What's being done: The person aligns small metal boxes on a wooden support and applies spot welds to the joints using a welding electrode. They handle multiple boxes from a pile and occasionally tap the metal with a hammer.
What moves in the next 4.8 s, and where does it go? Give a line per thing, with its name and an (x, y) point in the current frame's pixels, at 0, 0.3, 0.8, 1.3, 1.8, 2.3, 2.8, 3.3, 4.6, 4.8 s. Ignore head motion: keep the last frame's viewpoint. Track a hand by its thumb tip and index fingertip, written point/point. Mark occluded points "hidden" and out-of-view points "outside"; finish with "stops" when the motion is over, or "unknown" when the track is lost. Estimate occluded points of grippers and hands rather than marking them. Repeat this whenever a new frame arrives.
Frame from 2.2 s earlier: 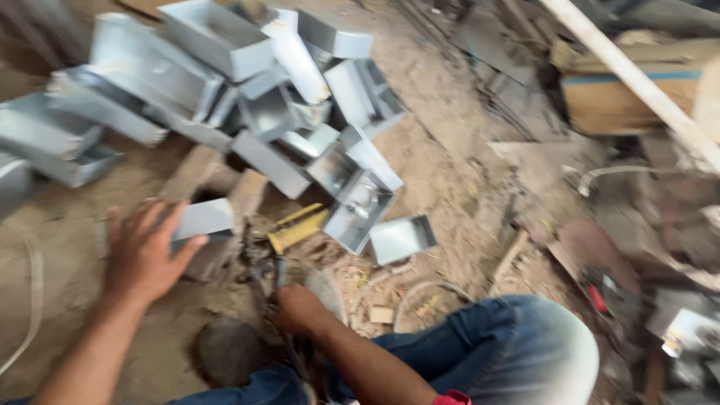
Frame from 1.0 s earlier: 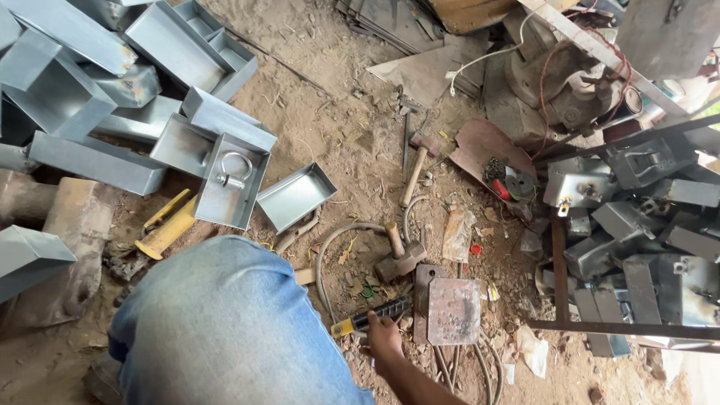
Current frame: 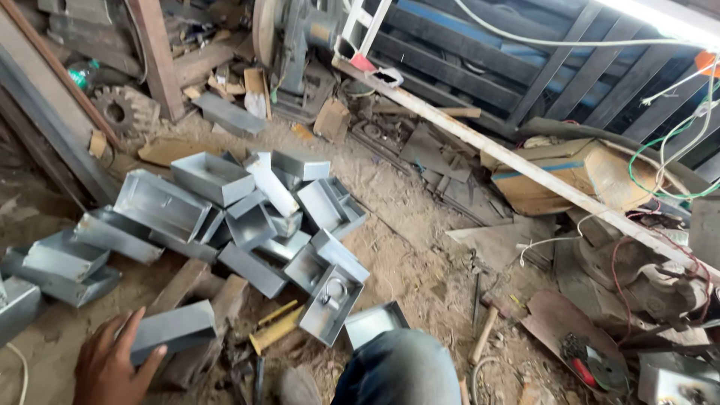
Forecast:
rectangular sheet-metal box: (167, 332) (152, 329) (136, 326) (125, 321) (125, 321) (125, 321) (125, 321) (125, 321) (125, 321) (127, 327)
yellow and black welding electrode holder with rod: (424, 319) (423, 274) (323, 265) (231, 365) (230, 361) (245, 345) (229, 345) (232, 348) (246, 333) (260, 328)
left hand: (159, 352)/(140, 316) (152, 343)/(128, 303) (164, 334)/(147, 298) (172, 367)/(174, 349) (169, 360)/(171, 339) (153, 344)/(161, 329) (163, 339)/(167, 326) (165, 342)/(170, 330) (181, 334)/(162, 292) (153, 335)/(128, 303)
right hand: (423, 355)/(421, 345) (423, 277)/(412, 270) (317, 281)/(325, 271) (223, 377)/(247, 348) (224, 392)/(241, 363) (243, 387)/(243, 374) (233, 380)/(220, 374) (232, 384)/(229, 381) (233, 361)/(241, 344) (236, 362)/(258, 337)

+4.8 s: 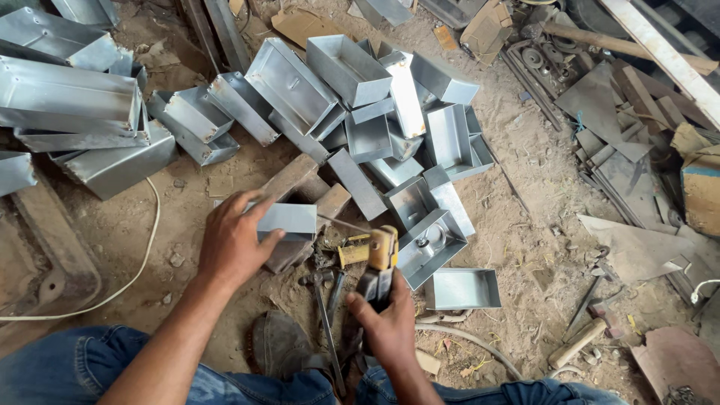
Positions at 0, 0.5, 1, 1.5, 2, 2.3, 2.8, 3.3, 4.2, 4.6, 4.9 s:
yellow and black welding electrode holder with rod: (377, 273) (364, 286) stops
left hand: (284, 235)/(272, 198) (281, 264)/(269, 229) (279, 282)/(273, 232) (280, 281)/(274, 233) (279, 282)/(274, 233) (276, 280)/(274, 230) (278, 278)/(274, 228) (277, 280)/(275, 231) stops
right hand: (349, 297)/(370, 280) (341, 307)/(360, 292) (344, 306)/(363, 288) (345, 306)/(363, 288) (346, 305)/(364, 289) (345, 307)/(366, 291) (345, 306)/(363, 291) (344, 307)/(366, 286) (347, 306)/(367, 283) (345, 310)/(365, 296) (344, 307)/(367, 287)

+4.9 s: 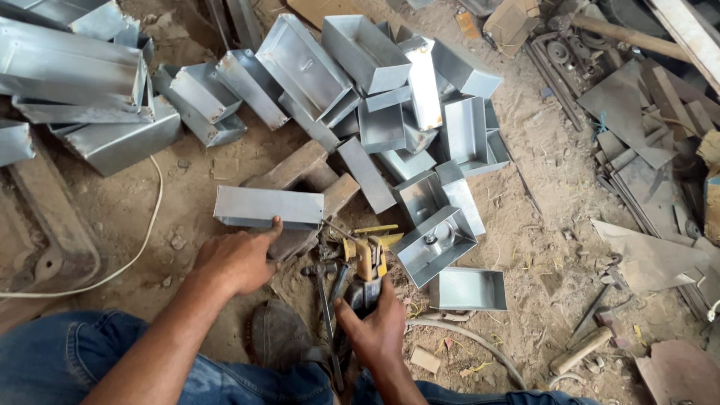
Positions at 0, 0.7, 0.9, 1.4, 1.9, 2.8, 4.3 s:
left hand: (277, 270)/(275, 224) (275, 268)/(275, 219) (273, 268)/(277, 214) (278, 268)/(276, 220) (279, 262)/(278, 219) (275, 266)/(277, 222) (342, 353)/(319, 331)
right hand: (343, 301)/(367, 281) (344, 303)/(364, 281) (341, 302)/(362, 281) (343, 300)/(364, 282) (345, 299)/(366, 281) (345, 306)/(354, 305) (346, 301)/(363, 290)

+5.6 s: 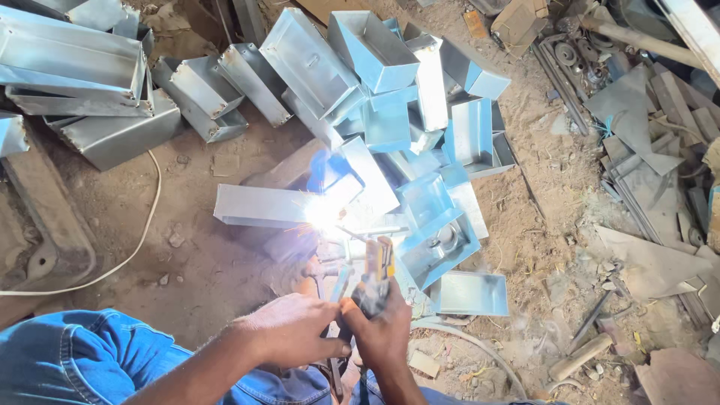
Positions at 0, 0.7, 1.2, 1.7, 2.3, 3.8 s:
left hand: (344, 355)/(318, 332) (347, 344)/(327, 320) (347, 335)/(328, 316) (341, 337)/(320, 325) (339, 337)/(318, 327) (345, 331)/(335, 311)
right hand: (348, 302)/(366, 287) (350, 294)/(370, 281) (349, 287)/(371, 270) (348, 292)/(365, 282) (347, 292)/(365, 280) (350, 287)/(374, 268)

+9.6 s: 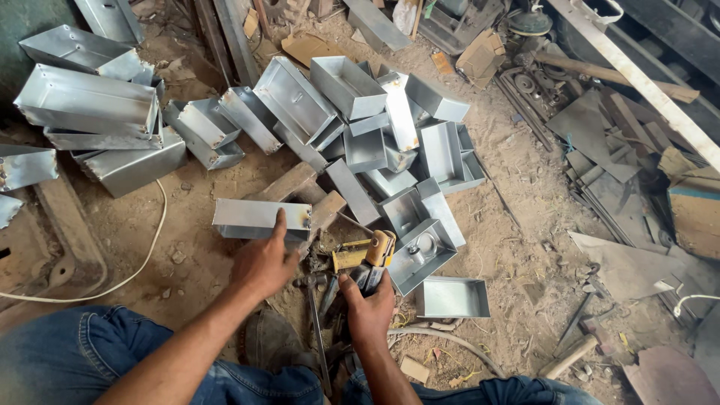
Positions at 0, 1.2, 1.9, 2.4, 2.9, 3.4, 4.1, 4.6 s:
rectangular sheet-metal box: (262, 219) (265, 219) (266, 219) (263, 215) (265, 224) (272, 225) (291, 236) (278, 227)
yellow and black welding electrode holder with rod: (374, 268) (375, 270) (375, 266) (374, 266) (370, 271) (398, 270) (457, 372) (447, 361)
left hand: (295, 254)/(278, 215) (265, 241)/(260, 202) (253, 195)/(256, 193) (277, 234)/(280, 230) (268, 220)/(271, 213) (271, 217)/(274, 211) (284, 241)/(281, 233) (254, 204)/(247, 201)
right hand: (345, 279)/(361, 270) (348, 280)/(362, 274) (346, 277)/(361, 271) (346, 275)/(360, 268) (340, 283)/(364, 269) (384, 268)/(388, 267) (474, 367)/(465, 371) (472, 379)/(461, 386)

